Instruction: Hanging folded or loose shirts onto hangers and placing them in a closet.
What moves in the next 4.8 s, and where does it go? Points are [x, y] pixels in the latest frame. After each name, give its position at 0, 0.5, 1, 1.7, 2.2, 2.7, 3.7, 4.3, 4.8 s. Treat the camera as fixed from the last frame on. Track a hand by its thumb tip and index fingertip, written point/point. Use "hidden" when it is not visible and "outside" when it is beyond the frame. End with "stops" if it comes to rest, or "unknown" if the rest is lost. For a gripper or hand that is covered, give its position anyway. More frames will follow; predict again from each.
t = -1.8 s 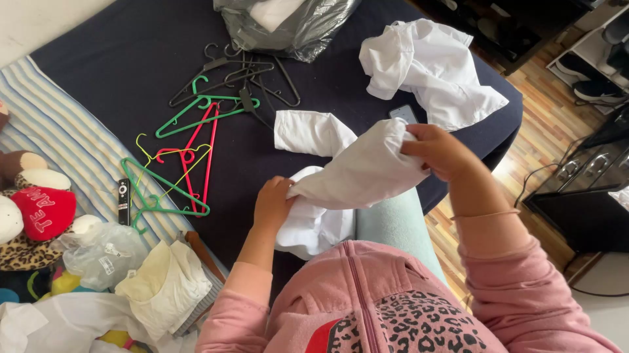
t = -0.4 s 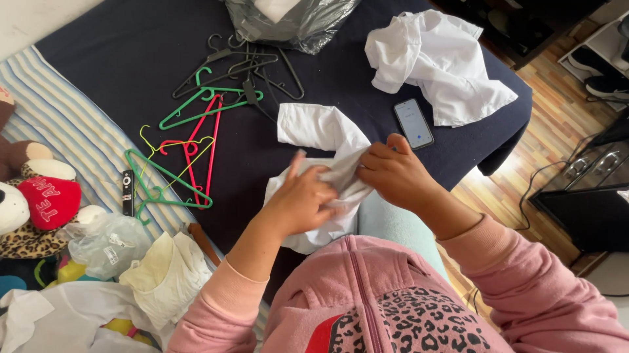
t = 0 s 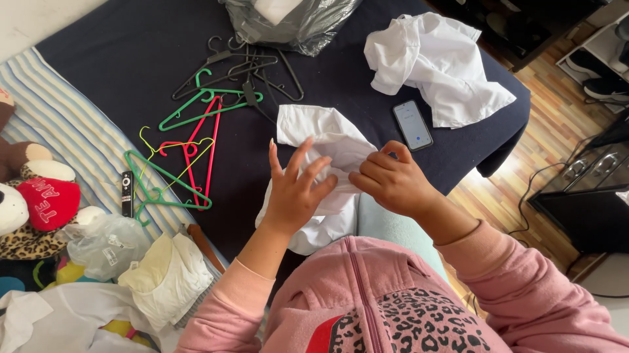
left hand: [333, 182]/[333, 178] [338, 196]/[332, 181] [314, 181]/[315, 185] [324, 185]/[326, 186] [331, 189]/[322, 152] [312, 177]/[311, 150] [340, 187]/[326, 150] [347, 195]/[339, 160] [345, 203]/[344, 170]
right hand: [361, 180]/[353, 178] [378, 168]/[371, 165] [348, 178]/[347, 170] [351, 190]/[343, 177] [355, 175]/[339, 161] [371, 156]/[365, 147] [347, 179]/[348, 164] [336, 220]/[331, 204] [353, 209]/[350, 193]

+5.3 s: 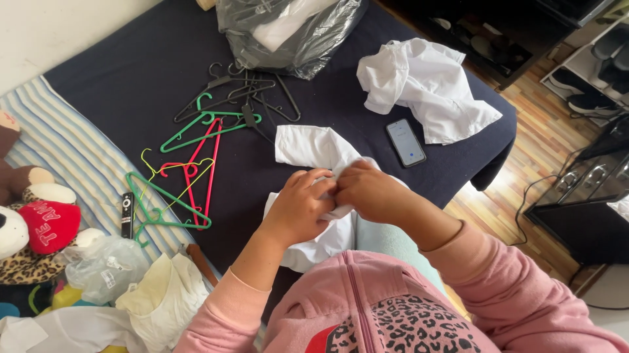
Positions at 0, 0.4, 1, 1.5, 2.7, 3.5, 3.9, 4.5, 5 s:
white long-sleeved shirt: [337, 201] [332, 201] [329, 192] [321, 191] [327, 187] [334, 188] [339, 188] [332, 195] [322, 194]
left hand: [326, 213]/[329, 208] [324, 209]/[331, 193] [314, 217]/[310, 212] [300, 197]/[302, 191] [315, 190]/[303, 182] [314, 192]/[301, 163] [317, 211]/[308, 199] [300, 210]/[290, 177] [316, 196]/[315, 177]
right hand: [356, 207]/[342, 209] [343, 198]/[340, 189] [353, 183]/[350, 187] [350, 188]/[343, 171] [364, 181]/[357, 159] [373, 153]/[365, 160] [372, 134]/[385, 134] [366, 145]/[376, 144] [340, 201]/[335, 178]

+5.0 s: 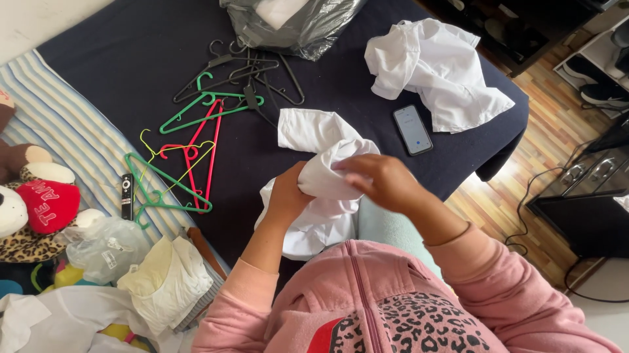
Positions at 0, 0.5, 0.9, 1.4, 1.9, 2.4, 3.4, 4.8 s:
white long-sleeved shirt: [324, 183] [322, 182] [330, 185] [335, 185] [336, 182] [335, 184] stops
left hand: [319, 185]/[317, 166] [328, 182]/[318, 160] [323, 186]/[317, 173] [343, 197]/[324, 167] [340, 201]/[319, 155] [334, 207]/[329, 201] [315, 197]/[313, 198] [325, 213]/[326, 198]
right hand: [343, 191]/[338, 168] [339, 208]/[327, 203] [355, 209]/[365, 192] [343, 213]/[337, 195] [365, 193]/[362, 172] [356, 209]/[350, 196] [363, 193]/[356, 182] [350, 181]/[360, 187]

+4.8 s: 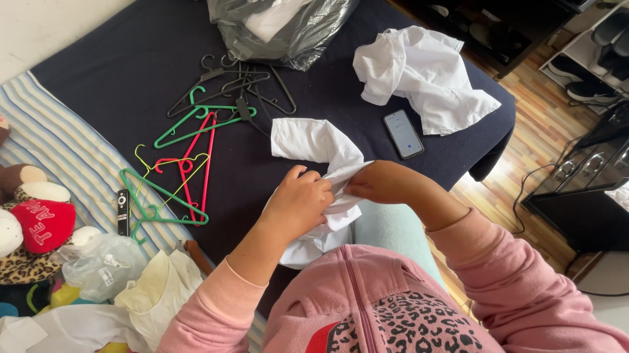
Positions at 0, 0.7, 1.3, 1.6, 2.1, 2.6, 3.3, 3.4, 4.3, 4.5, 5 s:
white long-sleeved shirt: [337, 191] [329, 195] [324, 185] [330, 191] [328, 181] [331, 180] [335, 190] [334, 190] [329, 191] [330, 188] [327, 194]
left hand: [324, 218]/[325, 203] [317, 204]/[319, 196] [336, 203]/[292, 141] [328, 210]/[306, 153] [324, 184]/[304, 162] [323, 196]/[323, 188] [313, 181]/[312, 186] [306, 176]/[310, 179] [312, 188]/[310, 182] [305, 185]/[303, 183] [321, 186]/[320, 174]
right hand: [348, 185]/[358, 190] [337, 199]/[334, 190] [340, 186]/[342, 184] [361, 167]/[360, 170] [356, 151]/[352, 161] [360, 146]/[362, 157] [371, 148]/[360, 150] [377, 146]/[361, 148] [359, 157]/[356, 159] [366, 151]/[367, 148] [345, 175]/[346, 159]

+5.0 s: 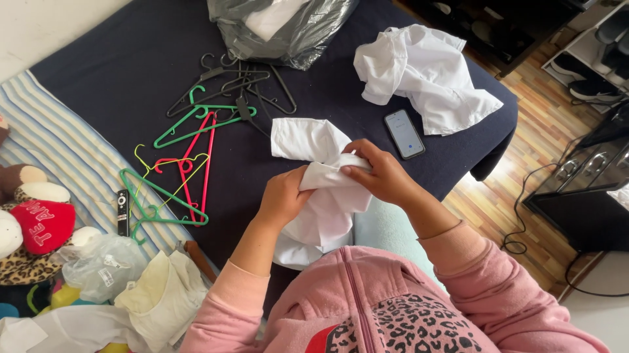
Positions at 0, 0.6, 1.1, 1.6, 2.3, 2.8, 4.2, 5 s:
white long-sleeved shirt: [324, 191] [324, 194] [328, 190] [332, 190] [333, 192] [338, 193] [329, 197] [328, 186]
left hand: [318, 183]/[317, 171] [326, 185]/[320, 164] [326, 190]/[326, 160] [330, 194]/[325, 173] [341, 195]/[327, 172] [331, 213]/[328, 200] [317, 191]/[318, 190] [306, 179]/[312, 163]
right hand: [342, 172]/[343, 157] [334, 192]/[336, 166] [338, 175]/[340, 182] [340, 169]/[339, 169] [348, 179]/[347, 165] [365, 201]/[359, 191] [335, 187]/[340, 178] [361, 157]/[363, 159]

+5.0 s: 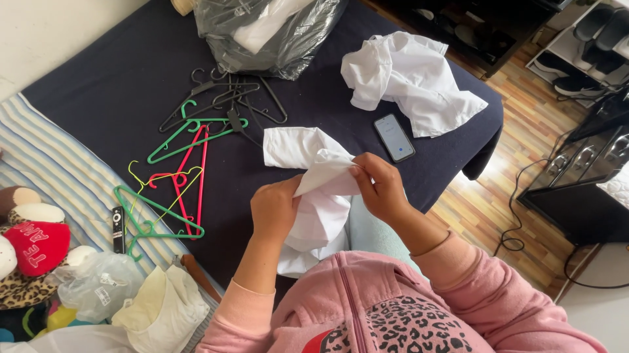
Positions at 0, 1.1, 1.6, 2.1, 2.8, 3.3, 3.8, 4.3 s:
white long-sleeved shirt: [320, 196] [325, 192] [313, 195] [321, 199] [307, 198] [324, 194] [323, 200] [317, 199]
left hand: [299, 190]/[304, 175] [317, 192]/[319, 171] [295, 191]/[298, 182] [326, 206]/[323, 184] [291, 191]/[293, 172] [311, 200]/[320, 193] [311, 201]/[308, 211] [303, 183]/[305, 174]
right hand: [351, 166]/[353, 168] [333, 170]/[336, 175] [328, 212]/[325, 186] [337, 207]/[331, 192] [348, 203]/[337, 197] [362, 167]/[357, 157] [338, 210]/[334, 186] [361, 168]/[336, 186]

